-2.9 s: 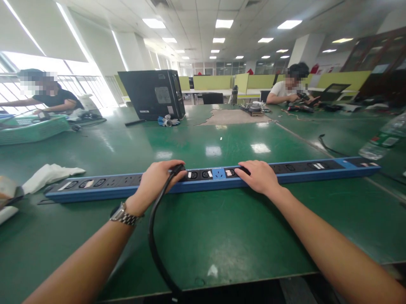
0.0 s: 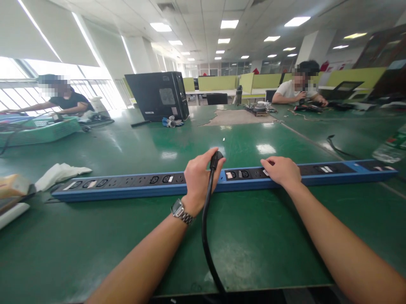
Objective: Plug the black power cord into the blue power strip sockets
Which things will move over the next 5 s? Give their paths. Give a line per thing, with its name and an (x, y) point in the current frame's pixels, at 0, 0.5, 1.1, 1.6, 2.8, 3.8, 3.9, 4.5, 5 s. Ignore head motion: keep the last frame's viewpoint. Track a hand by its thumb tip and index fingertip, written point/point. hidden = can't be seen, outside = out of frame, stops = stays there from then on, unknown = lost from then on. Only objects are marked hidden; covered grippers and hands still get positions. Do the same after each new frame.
black power cord with plug: (204, 220) (145, 223) (158, 224) (205, 224) (149, 223) (201, 224) (202, 222) (207, 224) (158, 223)
left hand: (224, 160)/(218, 150) (180, 173)/(178, 167) (190, 167)/(188, 158) (225, 172)/(222, 164) (184, 173)/(183, 166) (224, 169)/(221, 162) (222, 168)/(219, 161) (223, 166)/(219, 161) (182, 172)/(180, 163)

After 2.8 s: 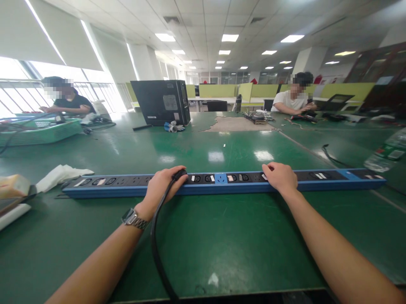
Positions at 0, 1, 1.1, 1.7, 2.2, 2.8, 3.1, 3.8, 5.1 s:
black power cord with plug: (153, 226) (204, 228) (204, 226) (210, 228) (162, 227) (155, 225) (183, 225) (216, 223) (257, 217)
left hand: (187, 177)/(186, 170) (226, 174)/(223, 167) (224, 173)/(221, 166) (225, 171)/(221, 166) (185, 176)/(183, 168) (184, 175)/(182, 169) (214, 174)/(212, 168) (241, 168)/(234, 162) (261, 176)/(257, 165)

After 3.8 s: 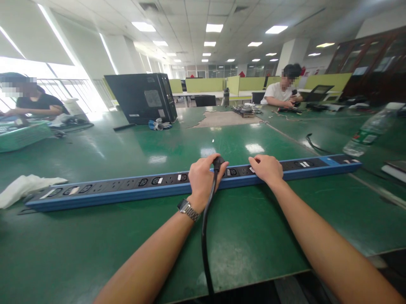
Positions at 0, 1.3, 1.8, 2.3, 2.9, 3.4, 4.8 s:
black power cord with plug: (205, 221) (245, 210) (243, 209) (244, 211) (249, 217) (170, 223) (139, 237)
left hand: (228, 164)/(221, 157) (248, 170)/(244, 159) (247, 168)/(243, 158) (249, 170)/(245, 162) (252, 172)/(247, 165) (182, 171)/(177, 165) (171, 181)/(169, 168)

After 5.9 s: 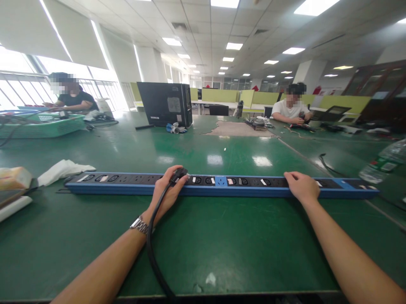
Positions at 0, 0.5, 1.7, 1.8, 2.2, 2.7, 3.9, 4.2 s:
black power cord with plug: (150, 228) (150, 229) (212, 226) (213, 226) (216, 227) (221, 227) (214, 227) (215, 227)
left hand: (186, 177)/(182, 167) (183, 177)/(179, 169) (221, 176)/(220, 167) (220, 177)/(220, 168) (219, 177)/(219, 169) (219, 177)/(217, 170) (221, 178)/(220, 169) (221, 179)/(223, 170)

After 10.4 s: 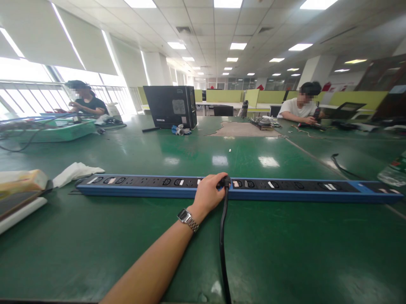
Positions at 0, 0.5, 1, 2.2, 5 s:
black power cord with plug: (222, 233) (223, 232) (222, 234) (219, 230) (252, 231)
left hand: (226, 186)/(228, 176) (227, 186)/(228, 178) (227, 187)/(228, 178) (232, 180)/(231, 171) (265, 183)/(263, 175)

